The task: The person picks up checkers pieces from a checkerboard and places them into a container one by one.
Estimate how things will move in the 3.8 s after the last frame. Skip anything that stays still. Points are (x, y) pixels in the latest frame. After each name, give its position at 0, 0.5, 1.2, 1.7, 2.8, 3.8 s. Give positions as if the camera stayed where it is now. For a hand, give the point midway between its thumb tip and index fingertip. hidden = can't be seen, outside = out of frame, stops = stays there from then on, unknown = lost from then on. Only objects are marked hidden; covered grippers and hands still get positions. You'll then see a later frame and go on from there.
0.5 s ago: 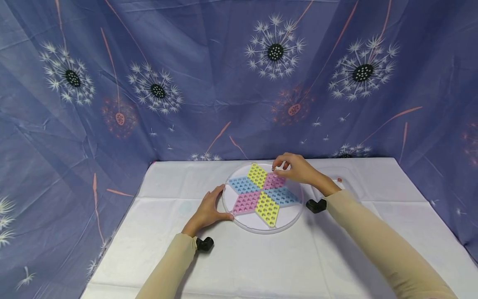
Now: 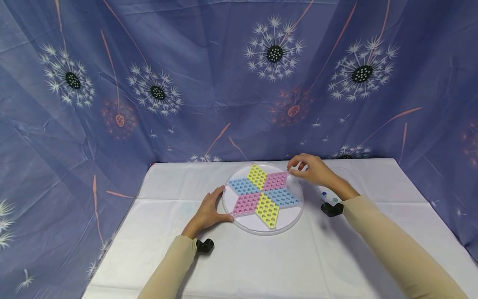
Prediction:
small white checkers marble: (289, 170) (313, 170) (328, 172) (325, 177) (323, 181) hidden
right hand: (294, 171) (317, 171) (332, 173) (328, 177) (327, 184) (328, 178)

